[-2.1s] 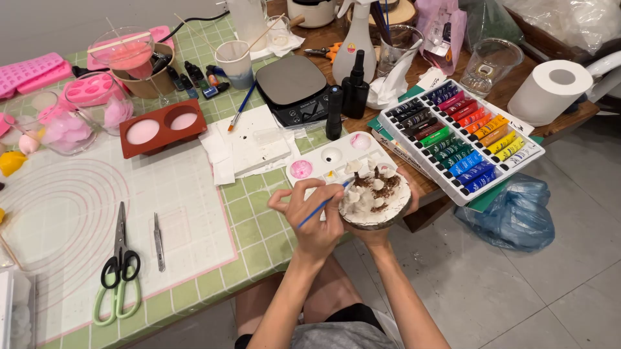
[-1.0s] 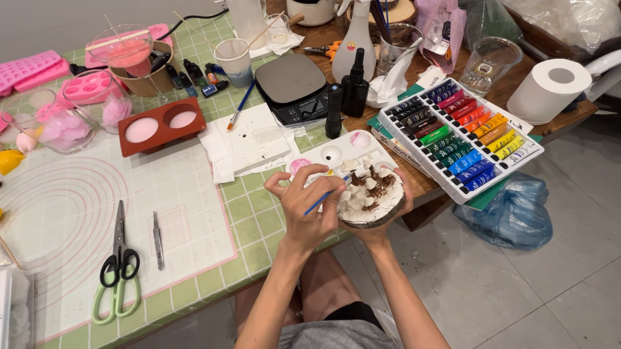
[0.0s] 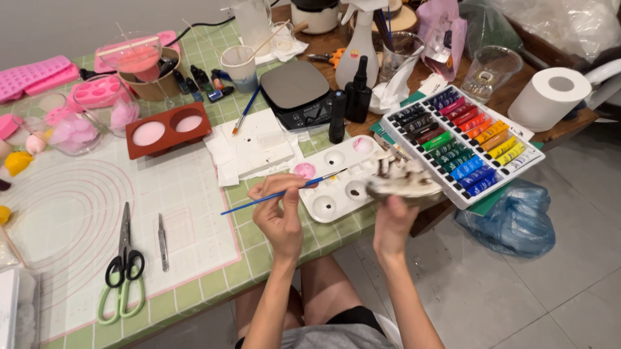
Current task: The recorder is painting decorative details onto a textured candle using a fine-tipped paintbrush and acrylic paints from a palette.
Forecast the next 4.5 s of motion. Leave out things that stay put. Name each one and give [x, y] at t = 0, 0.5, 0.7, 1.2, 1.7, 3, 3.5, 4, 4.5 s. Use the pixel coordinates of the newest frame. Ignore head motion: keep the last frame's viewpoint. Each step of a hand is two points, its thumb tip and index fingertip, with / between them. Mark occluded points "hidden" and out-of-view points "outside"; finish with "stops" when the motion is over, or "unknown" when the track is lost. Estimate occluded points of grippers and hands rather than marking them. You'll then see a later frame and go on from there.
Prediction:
blue fine-tipped paintbrush: [284, 192] [337, 200] [344, 201] [353, 205] [349, 209] [354, 204] [352, 195] [362, 194] [358, 196]
left hand: [299, 184]/[305, 184] [352, 188]/[357, 192] [353, 192]/[362, 192] [352, 198]/[367, 190] [362, 198]/[366, 197] [372, 191]/[375, 189] [367, 185]/[372, 184] [379, 186]/[381, 184] [374, 187]/[376, 184]
right hand: [402, 197]/[410, 170] [427, 186]/[389, 174] [428, 186]/[388, 176] [431, 187]/[394, 175] [444, 191]/[391, 180] [444, 191]/[396, 173] [440, 186]/[389, 175] [432, 191]/[392, 178] [431, 192]/[391, 178]

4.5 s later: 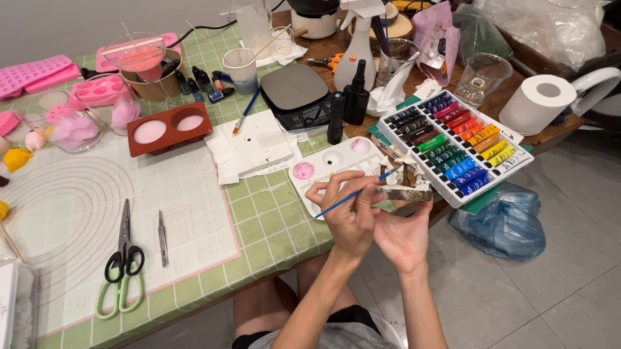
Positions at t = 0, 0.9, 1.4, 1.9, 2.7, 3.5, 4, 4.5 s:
round mushroom candle on wood slice: [404, 182] [398, 189] [402, 185] [407, 180] [421, 183] [412, 183] [407, 180] [408, 177]
blue fine-tipped paintbrush: [357, 193] [350, 207] [348, 221] [270, 183] [289, 186] [304, 185] [336, 176] [330, 176]
left hand: [372, 184]/[375, 181] [366, 205]/[367, 208] [363, 215]/[365, 219] [278, 177]/[289, 178] [296, 183]/[304, 181] [314, 181]/[318, 180] [344, 177]/[343, 179] [342, 178]/[342, 180]
right hand: [426, 191]/[388, 178] [443, 188]/[381, 167] [447, 187]/[385, 162] [409, 200]/[392, 162] [456, 193]/[431, 159] [401, 203]/[418, 176] [399, 202]/[413, 174] [406, 197]/[410, 169]

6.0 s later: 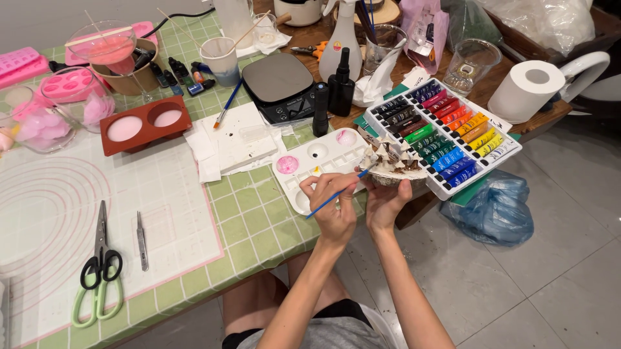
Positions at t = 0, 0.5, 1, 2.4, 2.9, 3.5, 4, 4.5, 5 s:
round mushroom candle on wood slice: [393, 163] [393, 162] [390, 167] [391, 170] [388, 171] [389, 175] [396, 173] stops
blue fine-tipped paintbrush: [343, 190] [348, 195] [356, 201] [352, 201] [338, 193] [322, 181] [327, 184] [340, 190] [348, 196]
left hand: [354, 179]/[357, 179] [358, 182]/[361, 181] [358, 197]/[364, 192] [352, 196]/[357, 191] [342, 188]/[349, 192] [337, 176]/[339, 183] [341, 179]/[345, 186] [353, 187]/[360, 190] [354, 194]/[363, 195]
right hand: [408, 181]/[388, 156] [403, 181]/[388, 158] [386, 187]/[416, 167] [380, 188]/[415, 170] [373, 194]/[413, 171] [379, 199]/[404, 172] [406, 195]/[397, 169] [431, 193]/[398, 163] [428, 189]/[396, 161]

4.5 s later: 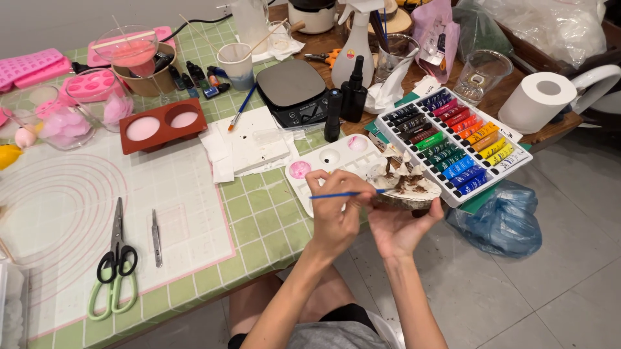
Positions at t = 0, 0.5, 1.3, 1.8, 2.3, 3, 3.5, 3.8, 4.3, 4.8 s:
round mushroom candle on wood slice: [406, 182] [405, 182] [404, 184] [419, 195] [405, 198] [406, 198] [401, 190] [401, 191] stops
blue fine-tipped paintbrush: [351, 194] [360, 200] [347, 183] [320, 179] [332, 181] [370, 216] [394, 214] [393, 212] [381, 208] [332, 183]
left hand: [364, 191]/[371, 195] [366, 199]/[375, 200] [362, 183]/[364, 190] [327, 177]/[331, 181] [336, 181]/[338, 183] [391, 206]/[393, 207] [411, 200]/[408, 202] [409, 196]/[406, 200] [398, 200]/[397, 203] [340, 179]/[341, 183]
right hand: [440, 200]/[407, 169] [437, 195]/[405, 168] [420, 205]/[401, 174] [460, 198]/[398, 176] [443, 199]/[383, 186] [446, 202]/[386, 187] [440, 199]/[407, 186] [439, 198]/[405, 187] [440, 199]/[404, 183] [446, 194]/[378, 188]

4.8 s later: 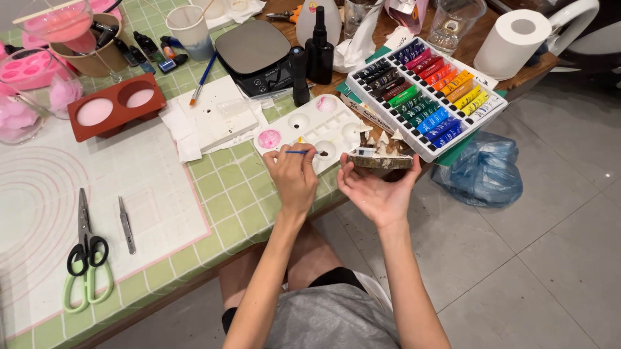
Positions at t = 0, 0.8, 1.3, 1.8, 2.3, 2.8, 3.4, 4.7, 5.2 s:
blue fine-tipped paintbrush: [303, 152] [354, 183] [382, 181] [386, 180] [384, 181] [380, 179] [379, 178] [370, 174] [349, 156]
left hand: [311, 147]/[313, 151] [368, 167]/[372, 168] [386, 172]/[390, 162] [391, 172]/[394, 164] [385, 176]/[392, 165] [386, 167]/[388, 163] [386, 163]/[386, 160] [381, 159]/[381, 166] [366, 149]/[367, 157]
right hand: [420, 154]/[352, 154] [420, 154]/[371, 144] [417, 154]/[373, 144] [418, 154]/[369, 141] [417, 157]/[377, 149] [418, 155]/[374, 144] [417, 154]/[374, 141] [414, 158]/[378, 146] [411, 159]/[371, 146]

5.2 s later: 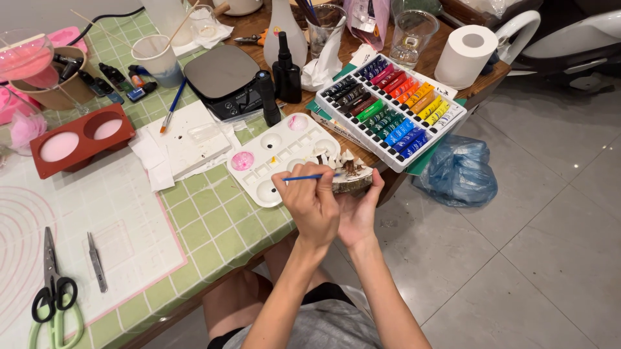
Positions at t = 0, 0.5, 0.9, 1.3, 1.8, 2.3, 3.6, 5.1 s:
round mushroom candle on wood slice: [343, 173] [352, 174] [366, 168] [372, 178] [371, 174] [364, 159] [361, 182] [360, 187]
blue fine-tipped paintbrush: [313, 176] [309, 184] [278, 189] [287, 213] [249, 180] [270, 177] [235, 187] [290, 194]
left hand: [329, 168]/[331, 176] [327, 178]/[327, 186] [297, 181]/[306, 189] [307, 194]/[309, 202] [259, 173]/[266, 176] [278, 174]/[281, 175] [252, 177]/[261, 178] [306, 182]/[309, 191]
right hand: [378, 172]/[339, 162] [384, 176]/[347, 156] [360, 193]/[379, 156] [332, 193]/[421, 162] [334, 187]/[415, 160] [405, 154]/[364, 137] [366, 218]/[361, 168] [372, 224]/[364, 173]

